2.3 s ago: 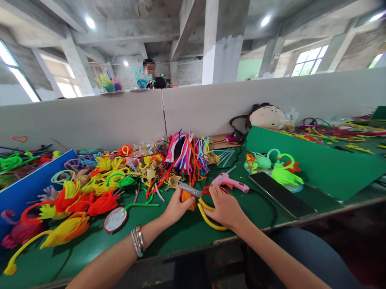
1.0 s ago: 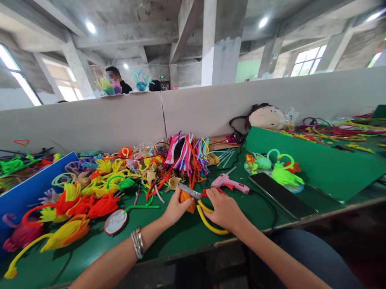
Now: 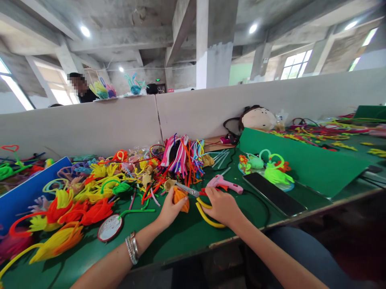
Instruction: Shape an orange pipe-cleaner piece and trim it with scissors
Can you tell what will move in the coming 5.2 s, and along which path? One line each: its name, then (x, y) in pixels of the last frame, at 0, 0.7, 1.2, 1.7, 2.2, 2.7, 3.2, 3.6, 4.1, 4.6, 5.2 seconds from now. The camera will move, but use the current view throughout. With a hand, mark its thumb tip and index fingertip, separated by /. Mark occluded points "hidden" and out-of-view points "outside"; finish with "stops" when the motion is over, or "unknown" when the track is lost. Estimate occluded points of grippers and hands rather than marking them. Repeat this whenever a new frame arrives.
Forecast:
right hand: (203, 202)/(206, 192) (204, 197)/(209, 189) (201, 202)/(204, 190) (199, 205)/(202, 194) (198, 205)/(202, 196) (198, 205)/(200, 197) (198, 207)/(200, 198) (200, 203)/(202, 195) (201, 201)/(206, 188) (200, 206)/(204, 193) (199, 209)/(204, 197)

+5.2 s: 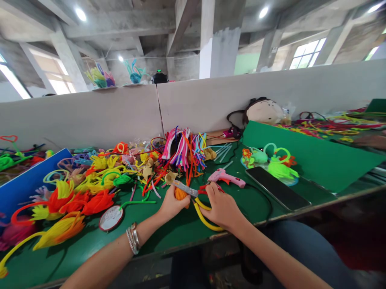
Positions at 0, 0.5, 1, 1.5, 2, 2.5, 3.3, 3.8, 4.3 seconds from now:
orange pipe-cleaner piece: (182, 196) (181, 194) (181, 190) (179, 195) (175, 191) (177, 188) (182, 194) (183, 196) (183, 198)
scissors with red and yellow handles: (200, 196) (199, 196) (202, 188) (217, 176) (226, 185) (226, 187) (207, 191) (203, 195) (202, 196)
left hand: (189, 196)/(185, 189) (188, 195)/(184, 188) (189, 192)/(181, 184) (181, 184)/(186, 183) (175, 178)/(179, 178) (183, 187)/(182, 180) (188, 190)/(184, 184) stops
right hand: (200, 202)/(205, 191) (200, 201)/(204, 191) (204, 193)/(209, 185) (220, 181)/(228, 169) (232, 189)/(230, 177) (232, 189)/(229, 179) (208, 196)/(211, 188) (203, 202)/(206, 191) (201, 203)/(205, 193)

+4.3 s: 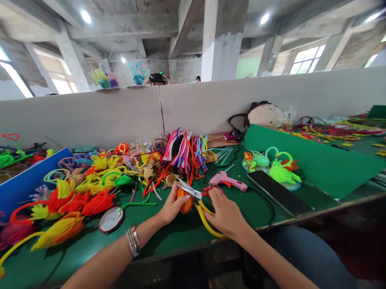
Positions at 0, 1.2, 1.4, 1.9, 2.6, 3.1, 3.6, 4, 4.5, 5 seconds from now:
scissors with red and yellow handles: (203, 199) (202, 201) (202, 200) (202, 199) (203, 201) (202, 202) (203, 203) (203, 202) (218, 187) (212, 194)
right hand: (202, 206)/(206, 196) (202, 207)/(206, 201) (202, 207)/(206, 200) (203, 206)/(207, 199) (203, 207)/(208, 200) (203, 208)/(206, 201) (206, 209)/(208, 204) (205, 209)/(207, 204) (221, 192)/(224, 185) (212, 200)/(216, 186)

